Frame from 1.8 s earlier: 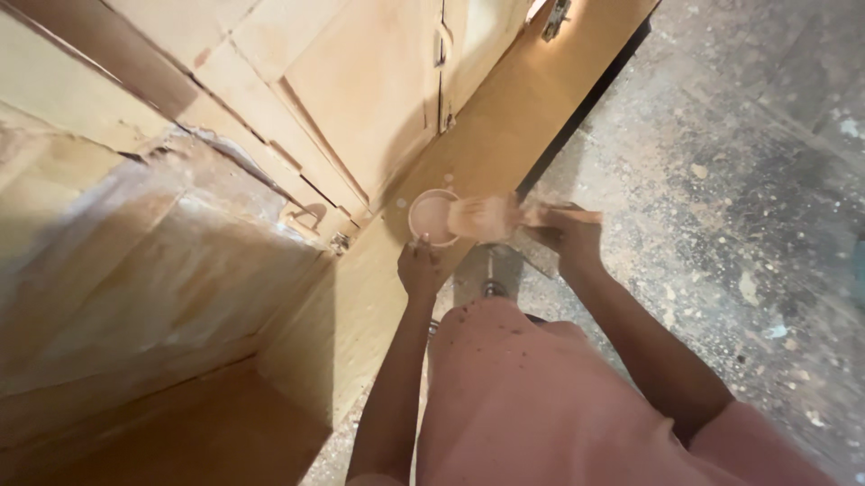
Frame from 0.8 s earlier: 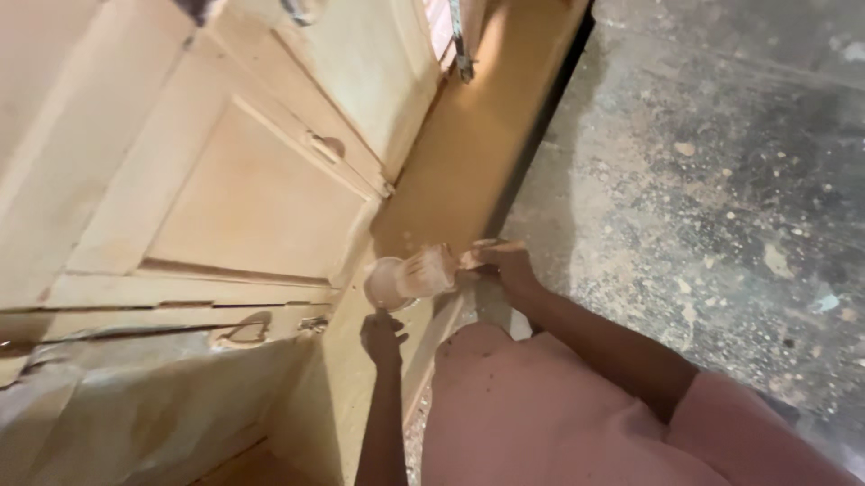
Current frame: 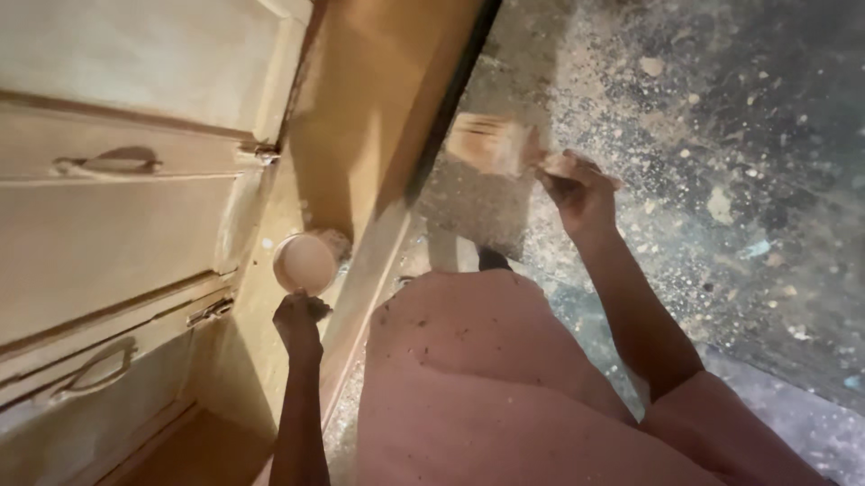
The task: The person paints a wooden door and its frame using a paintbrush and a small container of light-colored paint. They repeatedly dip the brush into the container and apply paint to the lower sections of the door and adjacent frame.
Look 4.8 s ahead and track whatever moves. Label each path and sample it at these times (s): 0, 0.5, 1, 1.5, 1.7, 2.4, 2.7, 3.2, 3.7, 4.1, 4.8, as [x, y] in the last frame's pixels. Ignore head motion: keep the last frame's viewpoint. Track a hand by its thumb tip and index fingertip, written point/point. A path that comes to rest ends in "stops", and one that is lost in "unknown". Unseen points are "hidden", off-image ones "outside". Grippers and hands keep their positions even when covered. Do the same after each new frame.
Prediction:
wide wooden paintbrush: [516, 151] [592, 143] [615, 164] [498, 156] [432, 182] [278, 384] [204, 462] [177, 461] [179, 466] [216, 397] [217, 380]
small round paint container: [305, 265] [484, 202] [499, 187] [485, 211] stops
left hand: [299, 293]/[312, 301] [465, 215]/[464, 225] [484, 190]/[480, 201] [449, 255]/[448, 250] [394, 296]/[391, 289] [273, 446]/[266, 441] outside/[224, 485] outside outside [239, 483]/[230, 478] [251, 441]/[244, 437]
right hand: [574, 166]/[567, 155] [646, 165]/[636, 159] [667, 186]/[659, 177] [564, 160]/[551, 153] [495, 175]/[480, 168] [295, 357]/[288, 348] [211, 443]/[205, 431] [179, 455]/[177, 445] [205, 479]/[188, 483] [263, 407]/[236, 413] [258, 387]/[226, 391]

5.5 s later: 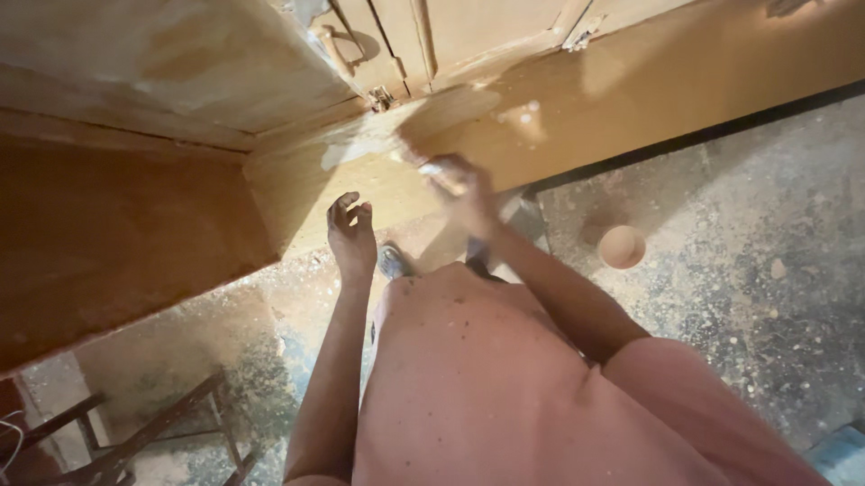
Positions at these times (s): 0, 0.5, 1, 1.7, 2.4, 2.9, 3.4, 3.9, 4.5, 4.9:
wide wooden paintbrush: [422, 162] [354, 186] [345, 162] [280, 167] [253, 185] [313, 210] [252, 254] [330, 245] [369, 238] [326, 248]
left hand: [364, 206]/[355, 197] [307, 209]/[301, 198] [253, 230]/[248, 220] [200, 261]/[194, 240] [192, 276]/[173, 255] [214, 270]/[203, 249] [214, 263]/[210, 246] [247, 255]/[240, 238] [247, 251]/[238, 231] [273, 250]/[264, 230]
right hand: [429, 179]/[429, 162] [355, 213]/[347, 197] [350, 193]/[342, 177] [283, 188]/[281, 181] [264, 202]/[262, 196] [323, 234]/[332, 223] [270, 264]/[267, 253] [326, 277]/[327, 253] [367, 263]/[367, 252] [333, 274]/[333, 254]

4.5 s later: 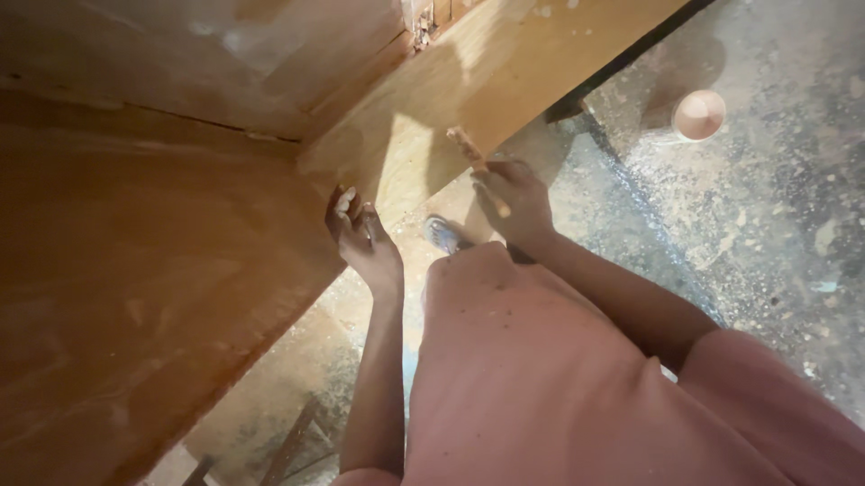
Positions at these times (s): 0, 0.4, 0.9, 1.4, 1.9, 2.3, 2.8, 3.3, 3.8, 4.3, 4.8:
wide wooden paintbrush: [473, 159] [431, 185] [541, 114] [607, 50] [554, 68] outside [599, 8] [632, 43] outside [636, 22] [620, 84]
left hand: [365, 205]/[348, 191] [383, 202]/[367, 187] [451, 182]/[439, 167] [482, 152]/[466, 140] [506, 125]/[490, 114] [533, 111]/[512, 99] [548, 93]/[528, 81] [547, 95]/[526, 84] [549, 96]/[530, 84] [540, 101]/[524, 90] [540, 111]/[526, 99]
right hand: [477, 186]/[475, 174] [445, 209]/[440, 189] [530, 143]/[530, 119] [606, 71]/[609, 52] [560, 92]/[556, 77] outside [610, 39]/[600, 23] [636, 68]/[625, 37] outside [650, 41]/[649, 21] [622, 112]/[624, 90]

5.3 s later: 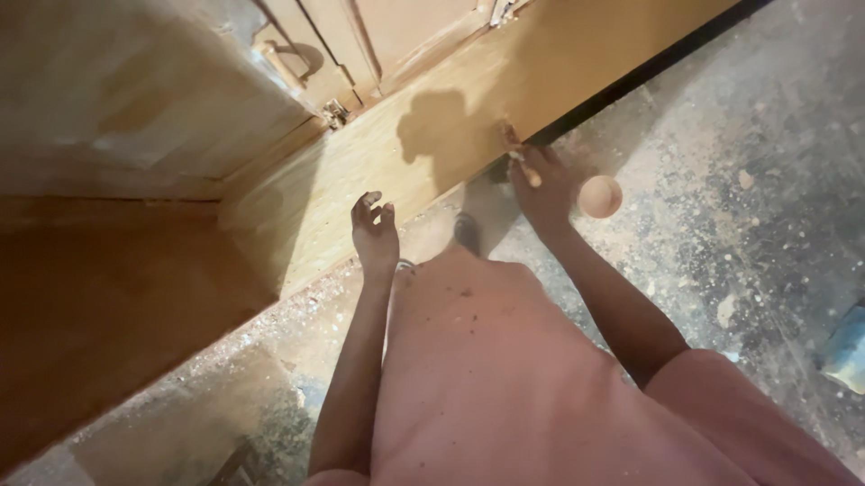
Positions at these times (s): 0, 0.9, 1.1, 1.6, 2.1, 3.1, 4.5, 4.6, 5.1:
wide wooden paintbrush: [515, 149] [454, 199] [364, 251] [405, 200] [294, 277] [222, 217] [274, 255] [272, 252] [339, 223]
left hand: [388, 206]/[376, 196] [357, 238]/[346, 227] [328, 247]/[315, 237] [286, 268]/[272, 259] [253, 273]/[242, 266] [221, 332]/[215, 323] [246, 338]/[240, 327] [248, 334]/[244, 325] [288, 315]/[277, 304]
right hand: [511, 164]/[512, 151] [453, 218]/[451, 204] [375, 278]/[370, 258] [406, 227]/[403, 212] [314, 290]/[304, 276] [255, 244]/[239, 244] [291, 265]/[287, 252] [295, 270]/[292, 258] [360, 230]/[358, 219]

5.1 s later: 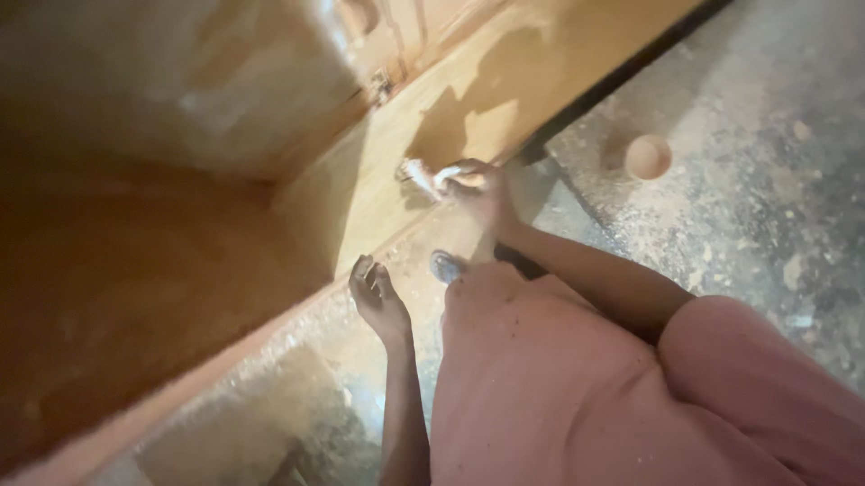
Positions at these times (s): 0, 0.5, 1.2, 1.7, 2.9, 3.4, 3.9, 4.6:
wide wooden paintbrush: [427, 178] [675, 75] outside outside outside outside outside outside
left hand: [380, 269]/[368, 260] [494, 196]/[485, 185] [683, 38]/[660, 18] [682, 30]/[665, 14] [707, 17]/[693, 0] [724, 1]/outside [726, 9]/outside [718, 23]/[705, 6]
right hand: [447, 185]/[445, 175] [722, 84]/[719, 78] outside outside outside [732, 9]/outside outside outside

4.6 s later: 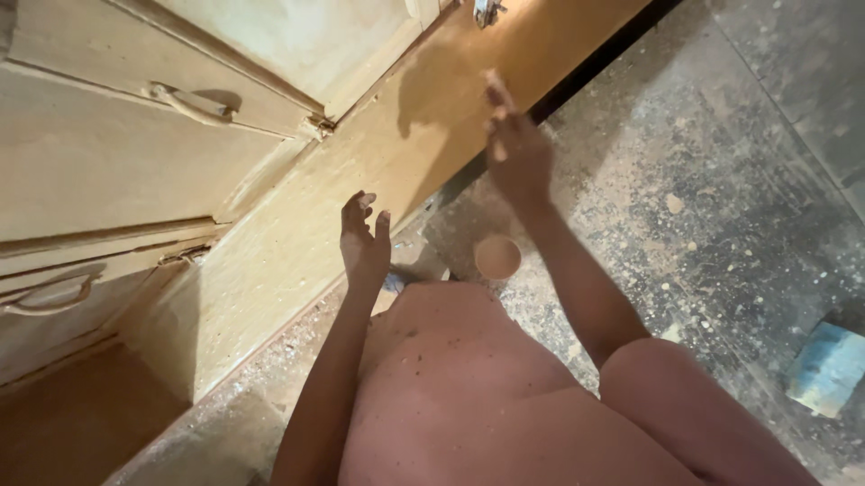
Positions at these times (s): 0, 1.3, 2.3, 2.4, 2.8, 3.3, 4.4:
wide wooden paintbrush: [497, 103] [429, 144] [448, 176] [422, 200] [445, 202] [448, 211] [532, 145]
left hand: [386, 213]/[372, 195] [369, 206]/[354, 190] [354, 209]/[336, 187] [357, 211]/[340, 190] [382, 238]/[362, 215] [423, 217]/[405, 193] [434, 211]/[422, 192]
right hand: [493, 128]/[493, 115] [445, 156]/[447, 142] [450, 194]/[450, 181] [421, 224]/[419, 214] [458, 209]/[463, 199] [459, 233]/[459, 219] [540, 157]/[545, 147]

